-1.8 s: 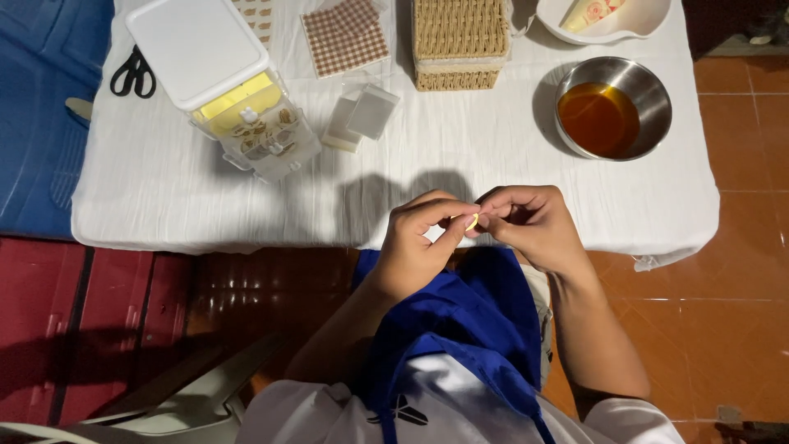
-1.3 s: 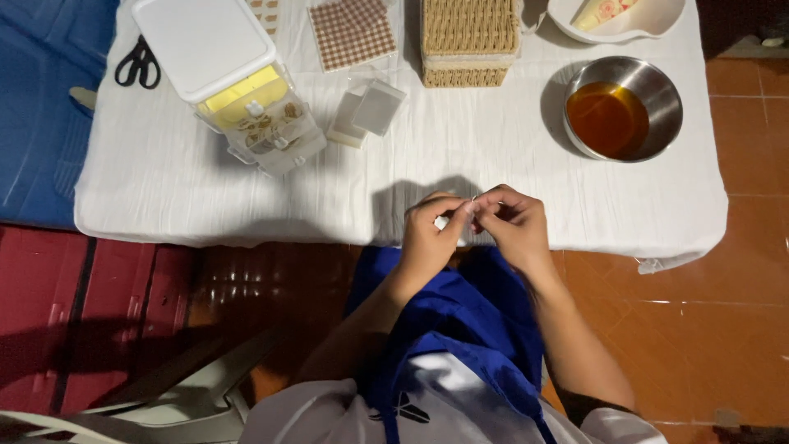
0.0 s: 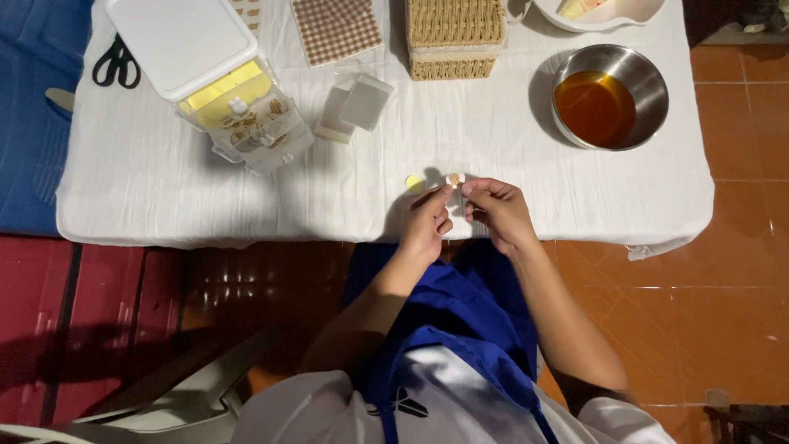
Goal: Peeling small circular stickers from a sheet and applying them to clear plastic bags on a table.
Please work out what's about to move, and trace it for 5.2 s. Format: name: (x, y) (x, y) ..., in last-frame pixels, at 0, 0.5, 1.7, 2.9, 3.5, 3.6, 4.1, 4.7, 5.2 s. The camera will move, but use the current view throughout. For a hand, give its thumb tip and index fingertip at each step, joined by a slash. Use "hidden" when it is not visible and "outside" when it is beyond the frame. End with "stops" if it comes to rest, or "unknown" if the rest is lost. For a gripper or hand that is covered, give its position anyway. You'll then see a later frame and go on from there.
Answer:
round white and brown sticker: (455, 180) (456, 168) (449, 176) (449, 179) (447, 179) (445, 182) (376, 176) (292, 169) hidden
small clear plastic bag: (446, 178) (446, 178) (446, 178) (446, 178) (438, 182) (436, 187) (436, 241) (273, 168) hidden
clear drawer of stickered bags: (277, 152) (277, 152) (277, 152) (277, 152) (277, 152) (277, 152) (277, 152) (277, 152) (261, 152)
left hand: (452, 186)/(453, 190) (470, 227)/(454, 197) (479, 228)/(454, 196) (479, 227)/(455, 197) (471, 228)/(451, 200) (469, 229)/(451, 202) (438, 245)/(437, 268) (280, 163)/(291, 176) (258, 158)/(271, 159)
right hand: (465, 190)/(462, 189) (462, 164)/(463, 164) (453, 176)/(460, 173) (459, 168)/(458, 144) (454, 180)/(449, 151) (456, 178)/(448, 158) (449, 245)/(441, 235) (423, 206)/(412, 194) (398, 246)/(399, 208)

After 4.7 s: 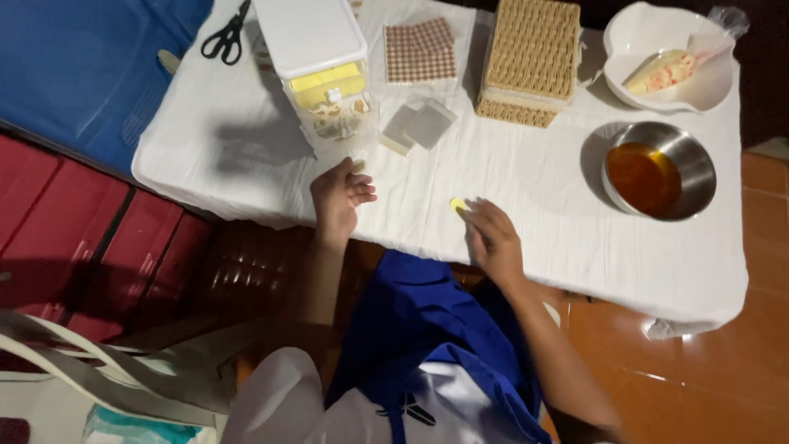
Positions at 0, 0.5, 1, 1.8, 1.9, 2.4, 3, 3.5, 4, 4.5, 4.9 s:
round yellow sticker backing: (457, 203) (457, 203) hidden hidden hidden (432, 241) (432, 239) hidden hidden hidden hidden
left hand: (349, 158)/(354, 172) (334, 147)/(343, 152) (335, 168)/(325, 167) (365, 191)/(362, 186) (379, 201)/(377, 196) (428, 246)/(432, 221) (433, 242)/(429, 246) (298, 92)/(306, 96) (315, 97)/(307, 89) (364, 198)/(364, 196) (384, 214)/(384, 210)
right hand: (469, 226)/(462, 213) (435, 259)/(445, 223) (426, 255)/(433, 214) (453, 222)/(442, 210) (454, 220)/(450, 210) (444, 221)/(438, 218) (448, 225)/(440, 219) (449, 224)/(439, 222) (442, 193)/(440, 183) (415, 146)/(419, 132) (421, 135)/(422, 135)

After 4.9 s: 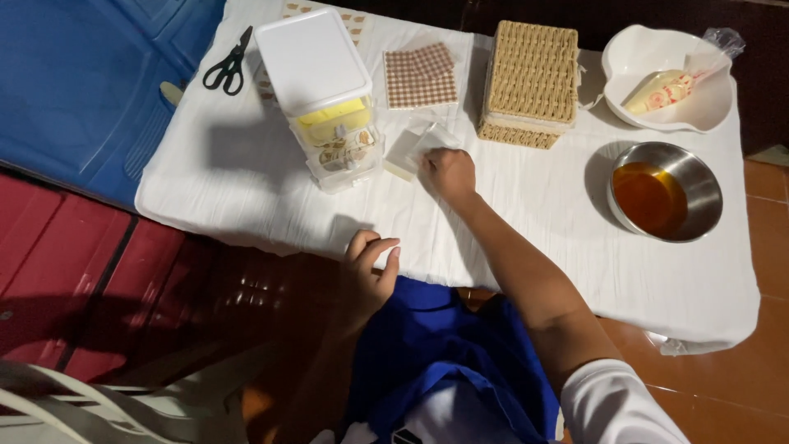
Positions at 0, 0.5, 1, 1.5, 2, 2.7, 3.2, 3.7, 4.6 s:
small clear plastic bag: (434, 143) (429, 144) (435, 183) (487, 227) (504, 268) (496, 227) (495, 231) (497, 238) (497, 238)
clear drawer of round stickers: (345, 149) (345, 149) (345, 149) (345, 149) (345, 149) (356, 143) (358, 146) (354, 161) (355, 164)
left hand: (396, 248)/(396, 244) (410, 256)/(413, 252) (410, 210)/(426, 204) (488, 240)/(481, 231) (503, 253)/(501, 247) (341, 165)/(355, 147) (341, 153)/(350, 142) (344, 185)/(348, 180) (349, 191)/(352, 188)
right hand: (427, 161)/(427, 160) (438, 149)/(432, 146) (450, 190)/(436, 183) (502, 240)/(523, 208) (510, 252)/(514, 246) (505, 224)/(502, 217) (497, 221)/(499, 210) (401, 152)/(394, 150) (385, 155)/(378, 151)

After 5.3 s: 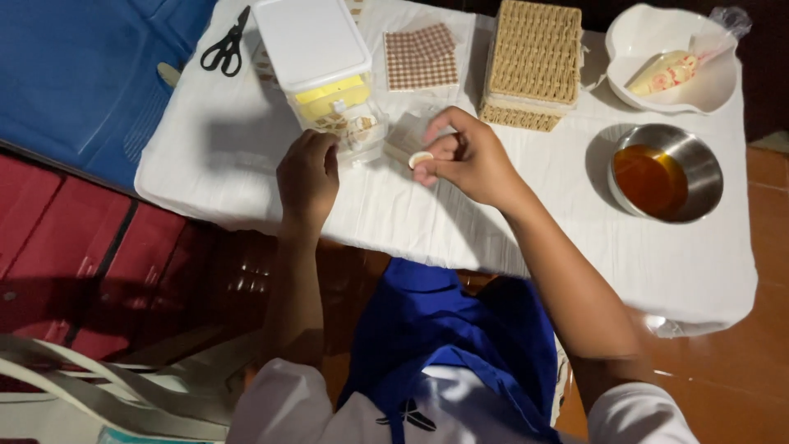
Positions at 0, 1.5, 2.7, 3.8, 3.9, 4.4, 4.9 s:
round white and brown sticker: (420, 159) (510, 242) (512, 243) (509, 228) (505, 224) (452, 220) (450, 213)
round yellow sticker backing: hidden hidden (513, 246) (512, 231) (508, 230) (458, 221) (436, 200)
left hand: (333, 150)/(337, 146) (505, 235)/(512, 238) (517, 239)/(527, 230) (509, 225)/(504, 215) (512, 234)/(511, 228) (445, 221)/(448, 218) (445, 212)/(437, 212)
right hand: (416, 173)/(421, 137) (507, 244)/(511, 254) (516, 247)/(516, 243) (514, 241)/(515, 238) (511, 239)/(511, 234) (466, 230)/(465, 228) (456, 208)/(457, 223)

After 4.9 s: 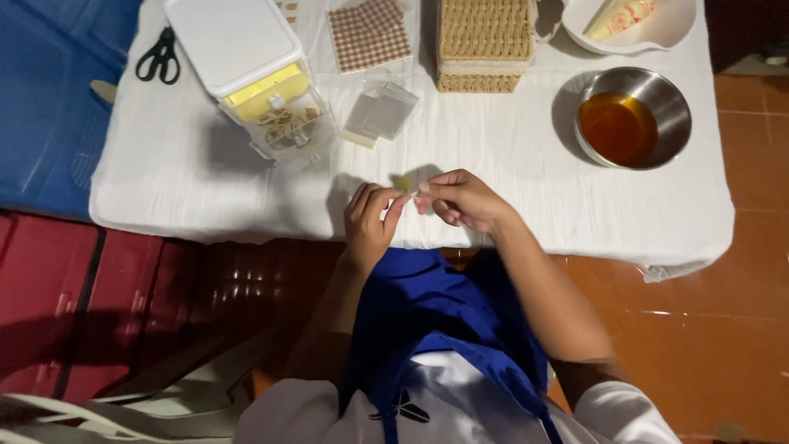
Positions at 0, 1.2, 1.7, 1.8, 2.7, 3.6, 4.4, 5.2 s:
small clear plastic bag: (459, 188) (459, 188) (459, 188) (459, 188) (459, 188) (438, 215) (314, 168) hidden
round white and brown sticker: (414, 194) (465, 191) (465, 191) (465, 190) hidden (439, 228) (320, 177) hidden
left hand: (408, 194)/(400, 195) (471, 239)/(461, 206) (474, 240)/(462, 208) (475, 238)/(462, 208) (469, 243)/(461, 209) (432, 229)/(436, 228) (318, 180)/(325, 188) (291, 159)/(303, 158)
right hand: (420, 188)/(423, 203) (476, 190)/(479, 189) (473, 189)/(478, 188) (473, 189)/(477, 187) (464, 224)/(462, 187) (477, 224)/(481, 196) (414, 187)/(407, 175) (400, 187)/(398, 172)

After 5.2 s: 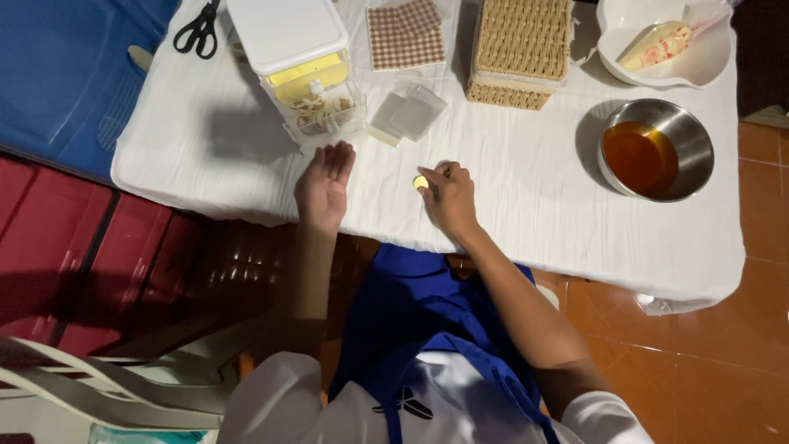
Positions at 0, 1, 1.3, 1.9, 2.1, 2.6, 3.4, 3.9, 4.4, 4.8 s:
small clear plastic bag: hidden hidden hidden hidden hidden (412, 104) (451, 102) (478, 172) (493, 220) (500, 229)
left hand: (320, 146)/(331, 147) (356, 163)/(335, 136) (352, 172)/(343, 154) (352, 188)/(352, 185) (358, 195)/(359, 190) (377, 204)/(379, 198) (446, 150)/(431, 130) (482, 184)/(480, 175) (495, 205)/(496, 195) (502, 236)/(502, 227)
right hand: (420, 188)/(420, 173) (343, 60)/(336, 47) (348, 39)/(328, 29) (409, 142)/(411, 131) (407, 134)/(410, 125) (416, 118)/(415, 121) (483, 106)/(487, 104) (496, 194)/(518, 155) (495, 208)/(502, 193) (542, 200)/(508, 213)

